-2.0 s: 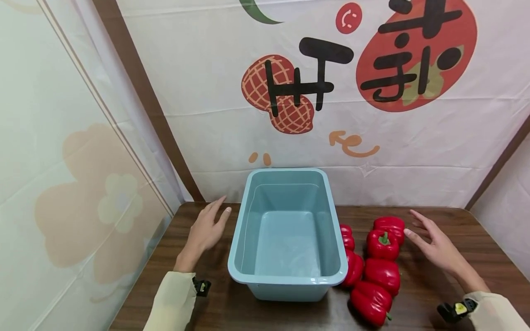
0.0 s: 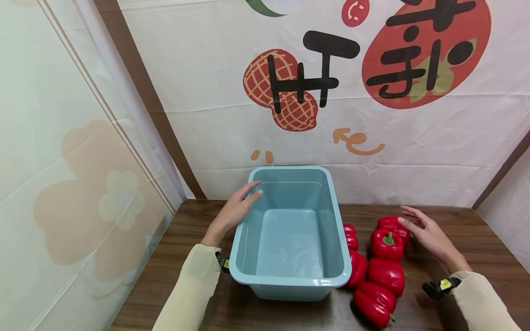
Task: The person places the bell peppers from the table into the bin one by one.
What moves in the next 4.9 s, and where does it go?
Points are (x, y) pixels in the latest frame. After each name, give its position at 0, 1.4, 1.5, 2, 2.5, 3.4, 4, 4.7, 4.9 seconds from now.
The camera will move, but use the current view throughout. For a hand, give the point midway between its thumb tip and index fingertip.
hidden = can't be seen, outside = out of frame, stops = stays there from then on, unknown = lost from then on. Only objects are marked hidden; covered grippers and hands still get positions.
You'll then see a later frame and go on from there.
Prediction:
red bell pepper: (393, 225) (394, 224) (394, 224) (395, 225) (396, 225) (407, 224) (408, 214) (397, 206) (395, 205)
right hand: (390, 213) (379, 215) (379, 215) (378, 218) (379, 219) (390, 212) (392, 201) (383, 192) (379, 191)

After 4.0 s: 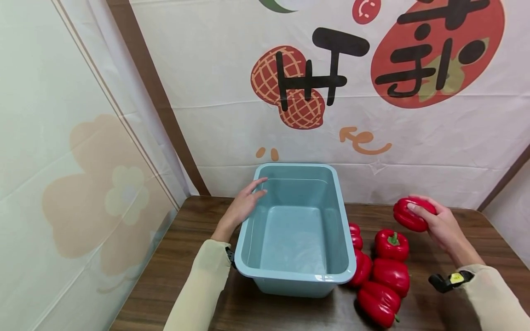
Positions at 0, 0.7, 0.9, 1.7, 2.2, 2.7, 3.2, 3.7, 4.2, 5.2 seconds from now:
red bell pepper: (414, 214) (404, 206) (402, 205) (389, 197) (382, 192) (374, 190) (366, 188) (361, 188) (357, 188) (340, 192)
right hand: (398, 201) (390, 191) (386, 190) (374, 183) (367, 178) (359, 176) (350, 174) (345, 175) (339, 175) (321, 181)

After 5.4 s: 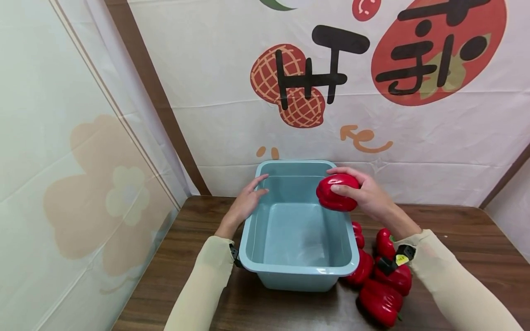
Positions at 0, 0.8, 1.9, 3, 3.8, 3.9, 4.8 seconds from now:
red bell pepper: (338, 192) (324, 198) (319, 206) (320, 210) (320, 213) (320, 213) (297, 259)
right hand: (319, 182) (306, 189) (298, 197) (296, 202) (295, 206) stops

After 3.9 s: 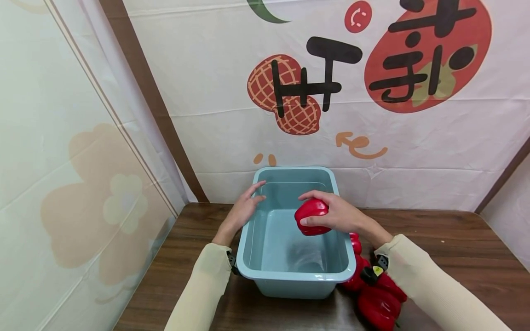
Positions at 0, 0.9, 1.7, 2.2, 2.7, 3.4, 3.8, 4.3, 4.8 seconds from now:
red bell pepper: (313, 217) (292, 262) stops
red bell pepper: (379, 249) (379, 249) (379, 249) (379, 249) (379, 249) (379, 249) (379, 249) (379, 249) (389, 245)
right hand: (291, 212) (290, 213) (299, 204) (325, 194) (349, 199) (373, 213) (378, 220) (378, 233) (374, 236)

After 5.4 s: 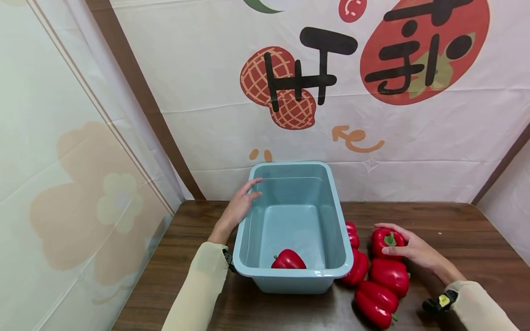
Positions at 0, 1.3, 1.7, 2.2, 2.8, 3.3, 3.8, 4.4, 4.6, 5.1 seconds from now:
red bell pepper: (388, 243) (383, 242) (383, 237) (381, 234) (378, 228) (374, 226) (371, 223) (369, 222) (369, 221) (368, 216)
right hand: (370, 236) (367, 235) (366, 231) (363, 227) (361, 222) (358, 220) (355, 217) (353, 216) (354, 215) (354, 210)

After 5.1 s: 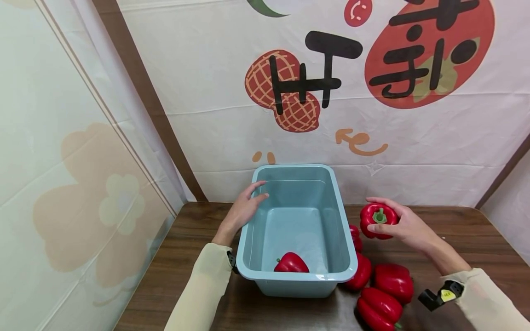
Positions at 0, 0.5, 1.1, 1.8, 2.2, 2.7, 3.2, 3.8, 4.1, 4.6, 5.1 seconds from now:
red bell pepper: (378, 221) (379, 215) (376, 209) (366, 201) (361, 201) (351, 199) (340, 202) (333, 204) (329, 206) (324, 207) (319, 205)
right hand: (358, 214) (358, 208) (356, 201) (346, 195) (340, 194) (331, 194) (320, 198) (313, 200) (309, 202) (303, 204) (298, 202)

